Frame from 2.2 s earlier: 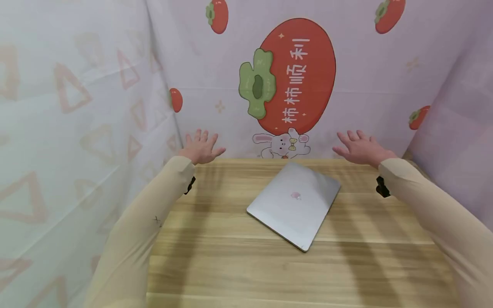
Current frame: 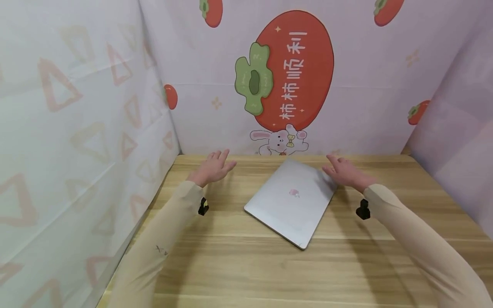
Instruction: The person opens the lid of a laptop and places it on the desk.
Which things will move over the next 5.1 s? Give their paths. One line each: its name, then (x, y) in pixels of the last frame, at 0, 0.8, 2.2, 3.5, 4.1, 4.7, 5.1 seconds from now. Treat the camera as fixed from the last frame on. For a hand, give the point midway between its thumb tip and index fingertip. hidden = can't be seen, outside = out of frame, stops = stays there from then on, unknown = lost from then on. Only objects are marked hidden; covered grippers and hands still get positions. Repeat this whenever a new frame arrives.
left hand: (232, 156) (240, 166) (253, 183) (264, 195) (263, 200) stops
right hand: (326, 161) (326, 170) (325, 176) (328, 178) stops

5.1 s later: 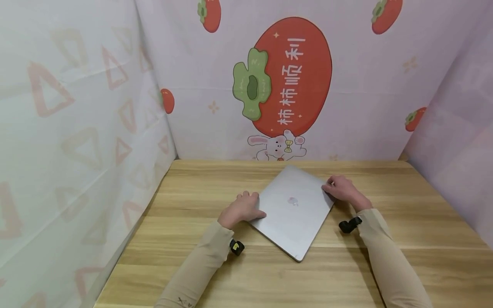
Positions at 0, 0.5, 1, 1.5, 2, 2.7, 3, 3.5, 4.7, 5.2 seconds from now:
left hand: (262, 206) (261, 206) (260, 205) (259, 203) (258, 203) (257, 200) (256, 197) (255, 195) (257, 188) (258, 185)
right hand: (327, 186) (327, 189) (329, 191) (329, 193) (329, 195) (328, 197) (328, 198) (329, 200) (329, 207) (329, 209)

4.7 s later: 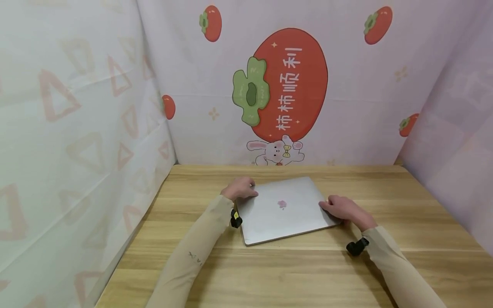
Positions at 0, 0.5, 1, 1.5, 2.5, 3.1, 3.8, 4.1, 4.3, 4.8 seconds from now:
left hand: (257, 191) (258, 189) (259, 188) (259, 188) (256, 187) (251, 189) (245, 193) (246, 199) (246, 206) (246, 213)
right hand: (327, 210) (327, 211) (326, 215) (325, 220) (322, 223) (323, 223) (324, 222) (317, 217) (307, 217) (285, 220)

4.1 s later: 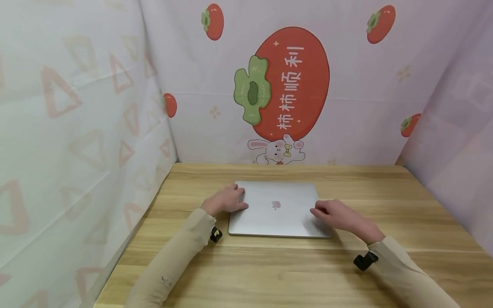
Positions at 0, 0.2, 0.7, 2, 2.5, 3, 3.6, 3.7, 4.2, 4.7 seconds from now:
left hand: (246, 198) (247, 204) (246, 212) (241, 223) unknown
right hand: (317, 217) (307, 216) (285, 219) (277, 233) stops

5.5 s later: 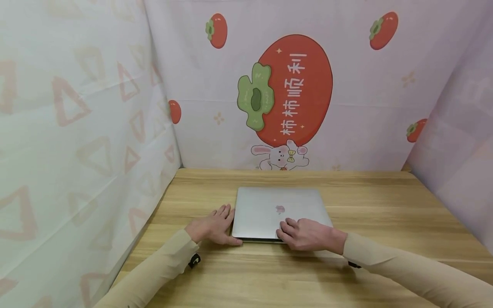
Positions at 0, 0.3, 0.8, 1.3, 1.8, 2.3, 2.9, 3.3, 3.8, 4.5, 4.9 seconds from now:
silver laptop: (281, 213) (281, 213) (282, 212) (282, 212) (283, 211) (283, 211) (282, 210) (282, 209) (282, 207) (282, 204) (282, 203)
right hand: (283, 235) (283, 234) (284, 232) (285, 227) (285, 219) (287, 216) (289, 202) (287, 190) (287, 183) (286, 173) (285, 170)

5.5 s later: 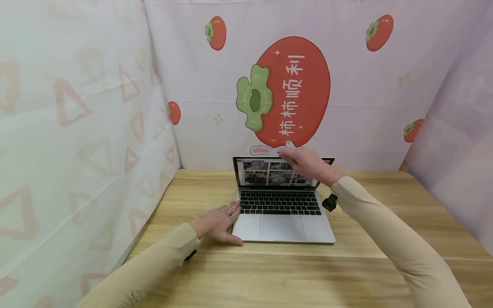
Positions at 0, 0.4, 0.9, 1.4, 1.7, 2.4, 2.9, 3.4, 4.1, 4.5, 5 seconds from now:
right hand: (282, 160) (281, 157) (281, 154) (285, 153) (287, 151) (292, 147) (292, 148) (293, 147) (293, 148) (294, 147) (300, 143)

